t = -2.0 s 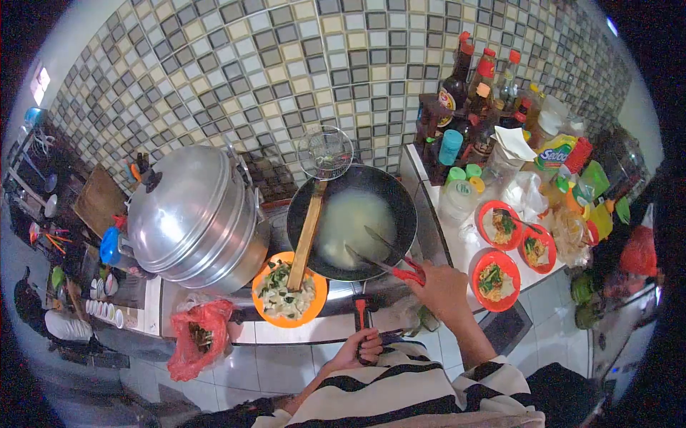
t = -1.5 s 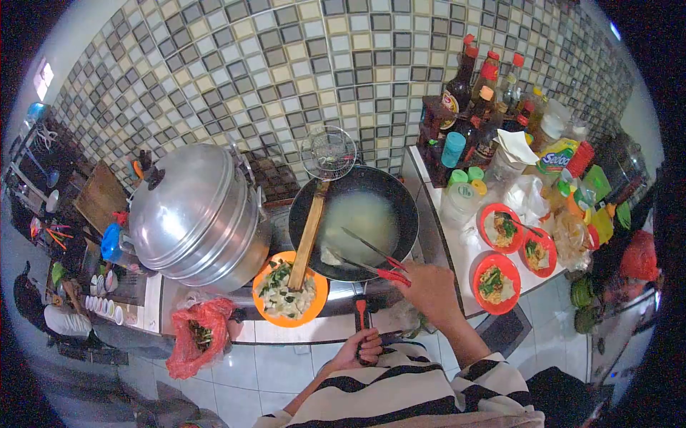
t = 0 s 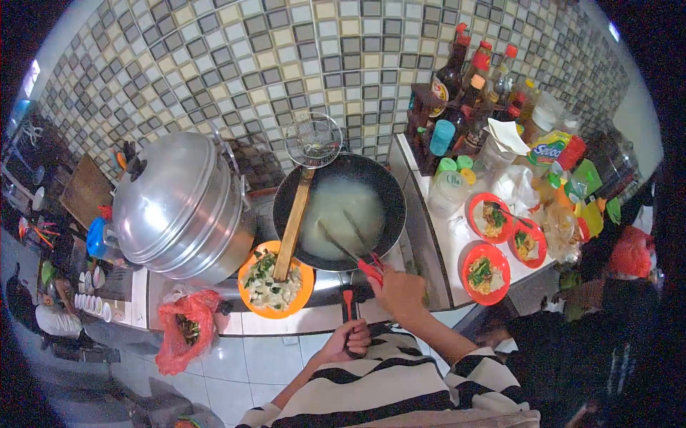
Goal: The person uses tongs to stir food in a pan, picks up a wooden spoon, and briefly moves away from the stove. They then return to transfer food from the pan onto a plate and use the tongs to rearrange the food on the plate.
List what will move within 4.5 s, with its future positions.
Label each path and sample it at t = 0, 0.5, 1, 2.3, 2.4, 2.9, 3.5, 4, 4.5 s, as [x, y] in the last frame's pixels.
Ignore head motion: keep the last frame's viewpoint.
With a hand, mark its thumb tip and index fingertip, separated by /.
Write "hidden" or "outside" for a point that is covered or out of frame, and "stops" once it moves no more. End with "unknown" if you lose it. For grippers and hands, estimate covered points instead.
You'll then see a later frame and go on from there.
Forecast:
metal tongs with red handles: [357, 251] [378, 229] [358, 249] [373, 228] [369, 229] [375, 212] [367, 206] [363, 214] [361, 241]
right hand: [373, 280]/[391, 274] [398, 255]/[414, 249] [377, 275]/[394, 268] [391, 245]/[410, 242] [390, 245]/[409, 241] [417, 225]/[415, 212] [406, 223]/[412, 209] [381, 231]/[399, 229] [386, 258]/[404, 249]

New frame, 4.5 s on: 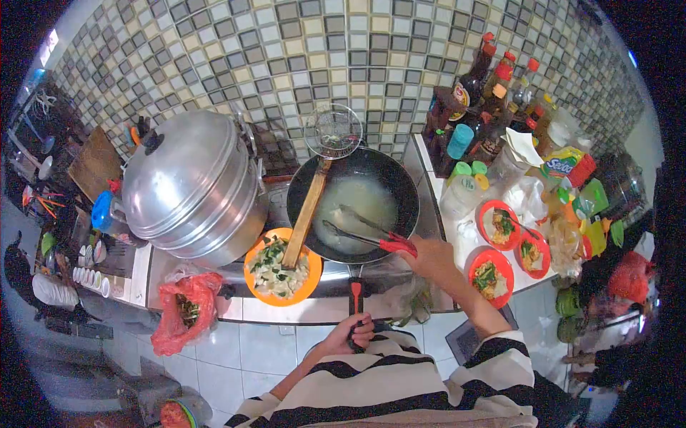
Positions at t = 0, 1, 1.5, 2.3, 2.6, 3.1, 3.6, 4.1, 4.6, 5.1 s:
metal tongs with red handles: [375, 234] [388, 211] [369, 209] [369, 240] [374, 239] [393, 243] [410, 257] [467, 263] [534, 289] [543, 293]
small piece of green vegetable: hidden hidden hidden [321, 226] [323, 218] [337, 214] [359, 216] [431, 209] [524, 236] hidden
right hand: [399, 253]/[416, 246] [411, 228]/[427, 230] [395, 219]/[409, 228] [399, 246]/[407, 256] [412, 248]/[419, 263] [434, 255]/[434, 270] [448, 277]/[444, 291] [498, 298]/[492, 315] [545, 328]/[536, 339] [553, 325]/[543, 336]

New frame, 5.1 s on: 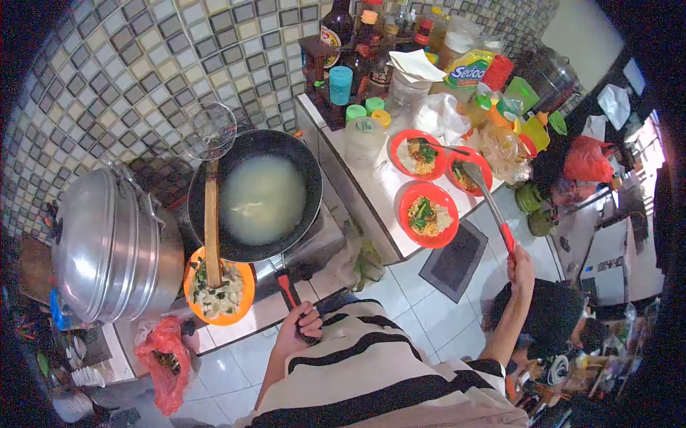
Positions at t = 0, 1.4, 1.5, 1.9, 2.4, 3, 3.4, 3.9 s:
metal tongs with red handles: [494, 211] [501, 208] [500, 208] [493, 197] [500, 192] [297, 189] [275, 212] [284, 224]
left hand: [304, 303]/[304, 314] [304, 304]/[303, 315] [304, 304]/[303, 315] [303, 303]/[303, 314] [303, 304]/[302, 314] [300, 308]/[310, 310] [294, 319]/[307, 312] [282, 324]/[295, 315]
right hand: [518, 241]/[511, 255] [527, 233]/[518, 255] [526, 233]/[516, 254] [518, 222]/[510, 244] [528, 228]/[512, 242] [337, 206]/[353, 216] [310, 225]/[331, 223] [317, 242]/[337, 229]

